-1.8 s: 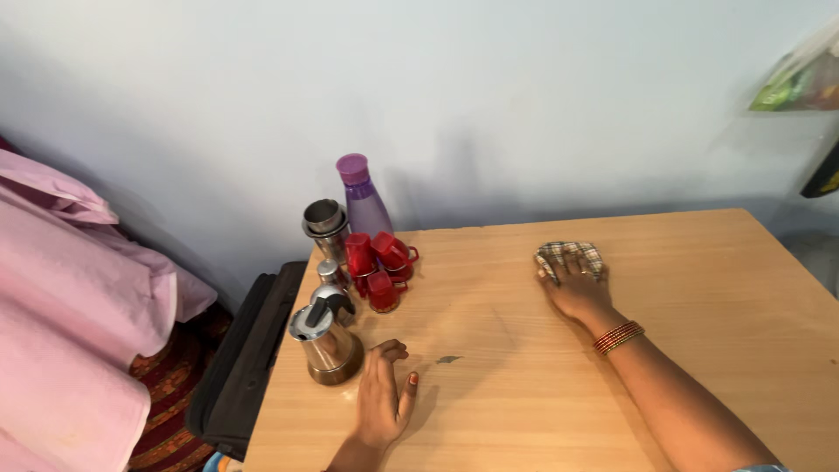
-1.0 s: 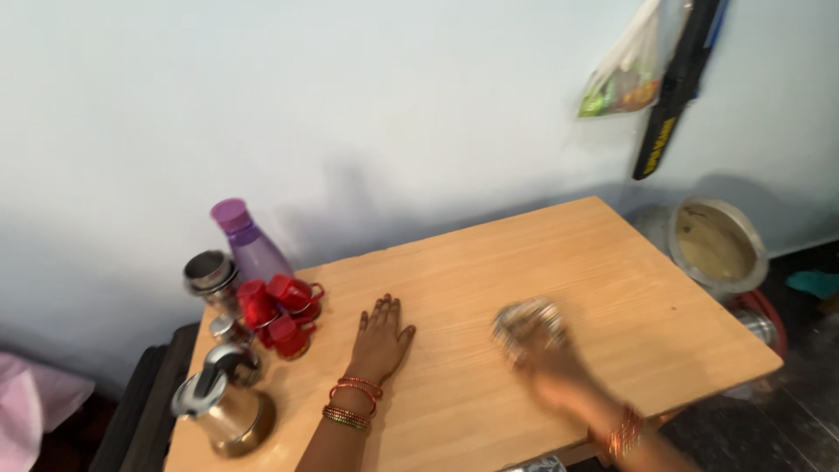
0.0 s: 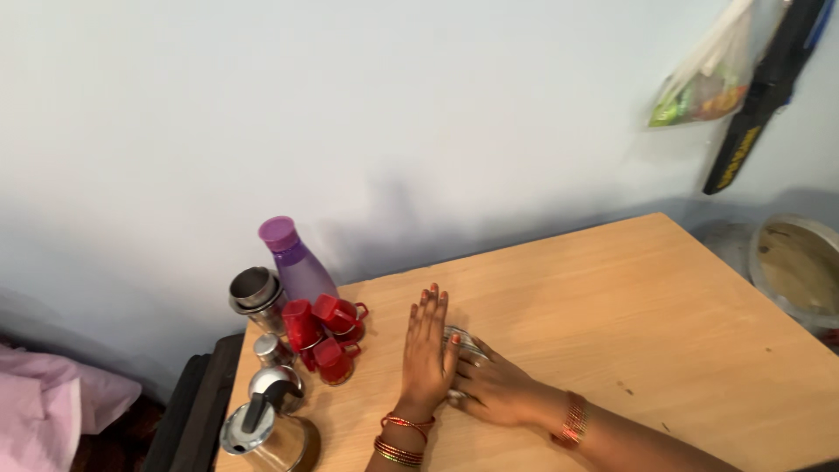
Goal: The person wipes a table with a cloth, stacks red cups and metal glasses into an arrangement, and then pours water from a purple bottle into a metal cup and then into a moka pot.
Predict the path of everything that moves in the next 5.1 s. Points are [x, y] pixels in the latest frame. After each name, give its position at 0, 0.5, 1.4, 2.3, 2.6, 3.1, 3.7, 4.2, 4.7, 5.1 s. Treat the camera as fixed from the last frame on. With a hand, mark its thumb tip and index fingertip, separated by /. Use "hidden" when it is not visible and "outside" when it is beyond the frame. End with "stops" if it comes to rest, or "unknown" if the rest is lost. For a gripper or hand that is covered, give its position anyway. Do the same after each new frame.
checkered cloth: [461, 351] [402, 281] [672, 222] [743, 287] [820, 369] [677, 355] [647, 229] [575, 253] [640, 397] [574, 359]
left hand: [455, 332]/[442, 292] [451, 327]/[436, 289] [443, 341]/[413, 313] [438, 338]/[410, 309] [435, 338]/[409, 311] [436, 339]/[411, 312] [438, 332]/[414, 309] stops
right hand: [455, 401]/[442, 379] [395, 323]/[382, 296] [644, 225]/[654, 211] [704, 289]/[721, 266] [769, 376]/[793, 347] [650, 383]/[657, 343] [612, 237]/[626, 218] [549, 273]/[553, 248] [626, 448]/[623, 399] [569, 405]/[560, 367]

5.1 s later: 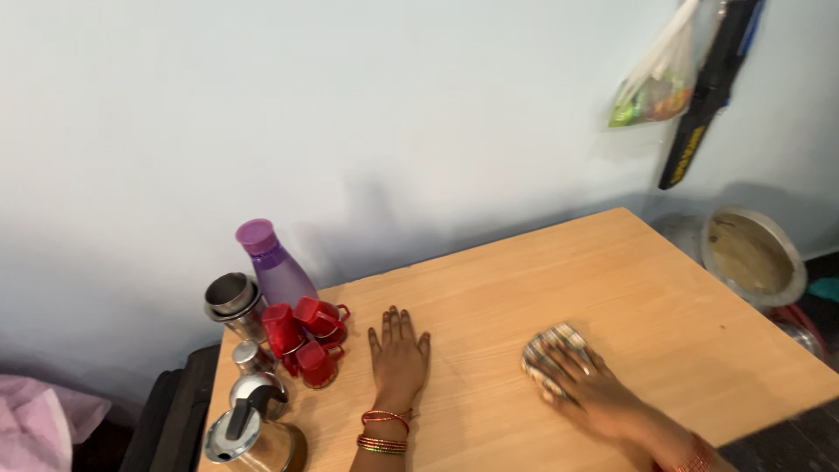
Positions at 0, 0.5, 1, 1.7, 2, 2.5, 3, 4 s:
checkered cloth: [554, 354] [494, 268] [498, 279] [402, 268] [380, 287] [398, 342] [419, 401] [394, 353]
left hand: [425, 334]/[401, 311] [429, 331]/[405, 309] [426, 324]/[398, 301] [430, 265]/[413, 251] [411, 287]/[396, 273] [438, 348]/[423, 327] [463, 418]/[441, 386] [381, 355]/[363, 341]
right hand: [552, 397]/[542, 363] [478, 290]/[479, 268] [589, 236]/[569, 237] [579, 233]/[557, 246] [574, 228]/[553, 242] [575, 224]/[555, 240] [575, 223]/[554, 238] [565, 219]/[546, 235]

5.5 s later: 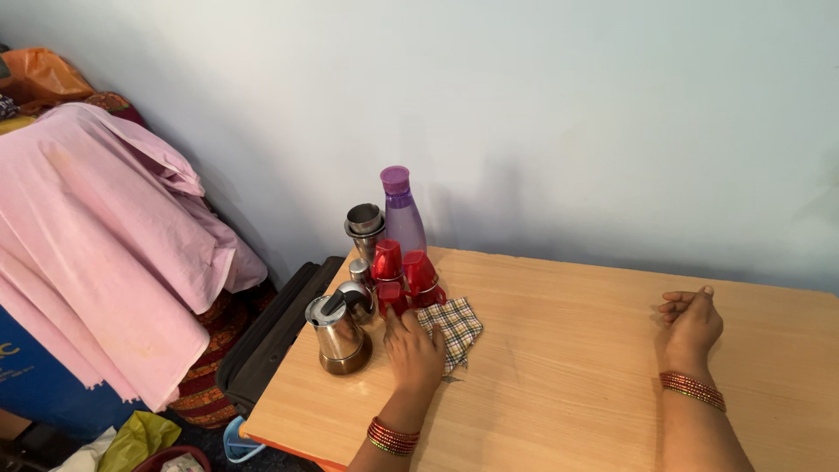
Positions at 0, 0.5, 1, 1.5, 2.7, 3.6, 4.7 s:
checkered cloth: [451, 330] [455, 323] [493, 311] [493, 269] [525, 330] outside [679, 301]
left hand: [435, 327]/[410, 311] [459, 336]/[441, 311] [508, 330]/[512, 308] [514, 278]/[510, 261] [502, 293]/[506, 287] [498, 294]/[507, 293] [493, 297]/[489, 283]
right hand: [710, 289]/[673, 297] [709, 293]/[677, 300] [701, 302]/[665, 310] [700, 296]/[662, 306] [527, 317]/[540, 291] [832, 413]/outside [638, 301]/[660, 282]

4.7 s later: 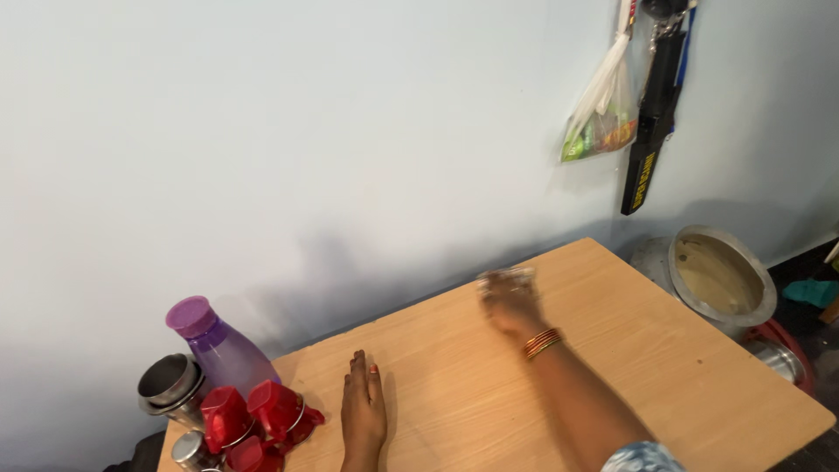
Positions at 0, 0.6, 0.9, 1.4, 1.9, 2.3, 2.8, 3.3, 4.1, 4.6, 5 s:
checkered cloth: [507, 281] [595, 245] [608, 261] [736, 360] [640, 383] [553, 374] [520, 287] [463, 361] [524, 332] [390, 362] [501, 396]
left hand: [370, 366]/[358, 353] [368, 374]/[354, 361] [369, 372]/[357, 359] [369, 369]/[364, 357] [366, 369]/[364, 357] [366, 370]/[363, 359] [386, 365]/[372, 350] [391, 366]/[379, 349] [564, 350]/[539, 318] [422, 367]/[402, 347] [534, 411]/[519, 386]
right hand: [482, 296]/[488, 271] [568, 249]/[580, 233] [583, 271]/[592, 250] [691, 373]/[708, 340] [613, 412]/[617, 373] [553, 406]/[542, 367] [497, 302]/[499, 278] [547, 281]/[514, 299] [610, 261]/[568, 266] [605, 262]/[567, 271] [594, 259]/[558, 271]

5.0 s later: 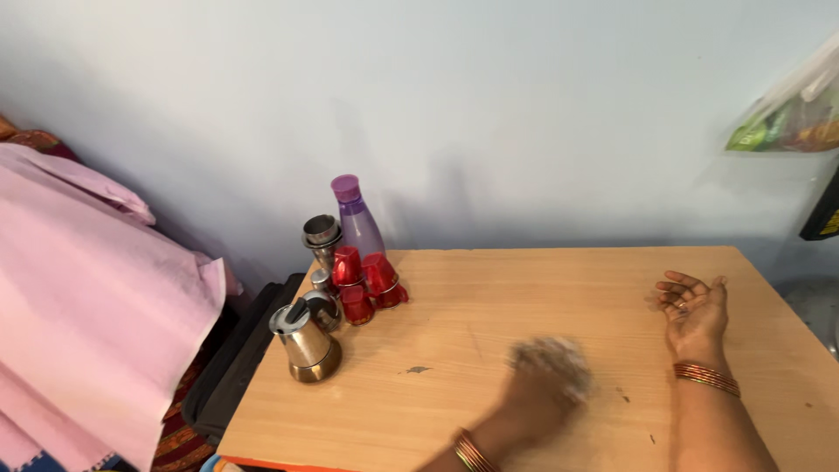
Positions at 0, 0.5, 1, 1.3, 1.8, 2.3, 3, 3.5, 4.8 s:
checkered cloth: [551, 363] [434, 335] [537, 404] [428, 383] [461, 348] [605, 289] [741, 305] outside hidden
left hand: [576, 388]/[571, 362] [463, 357]/[457, 326] [573, 446]/[569, 404] [458, 405]/[450, 373] [427, 336]/[434, 316] [463, 335]/[458, 306] [466, 333]/[461, 302] [471, 329]/[464, 300] [403, 277]/[386, 259]
right hand: [726, 281]/[674, 279] [735, 284]/[681, 282] [639, 277]/[607, 297] [614, 274]/[598, 294] [475, 383]/[455, 355] [582, 309]/[592, 291] [715, 313]/[729, 290] outside [481, 319]/[492, 296]

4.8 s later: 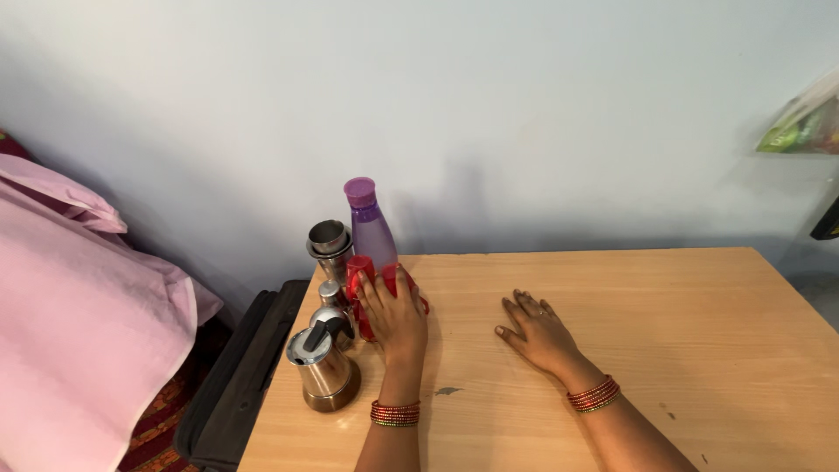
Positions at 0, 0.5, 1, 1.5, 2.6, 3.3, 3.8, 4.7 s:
red cup: [395, 277] [411, 287] [442, 297] [511, 310] [549, 330] [539, 325] [543, 325] [546, 319]
red cup: [421, 305] [431, 305] [418, 301] [419, 300] [503, 337] [505, 323] [508, 325] [512, 318]
left hand: [415, 287]/[395, 269] [424, 292]/[404, 284] [456, 305]/[425, 291] [490, 313]/[467, 282] [497, 358]/[485, 319] [510, 348]/[493, 312] [510, 352]/[504, 311] [513, 347]/[503, 299]
right hand: [498, 328]/[506, 301] [499, 329]/[506, 303] [505, 313]/[508, 286] [505, 332]/[505, 298] [547, 347]/[546, 315] [533, 346]/[537, 311] [535, 350]/[534, 315] [541, 343]/[541, 307]

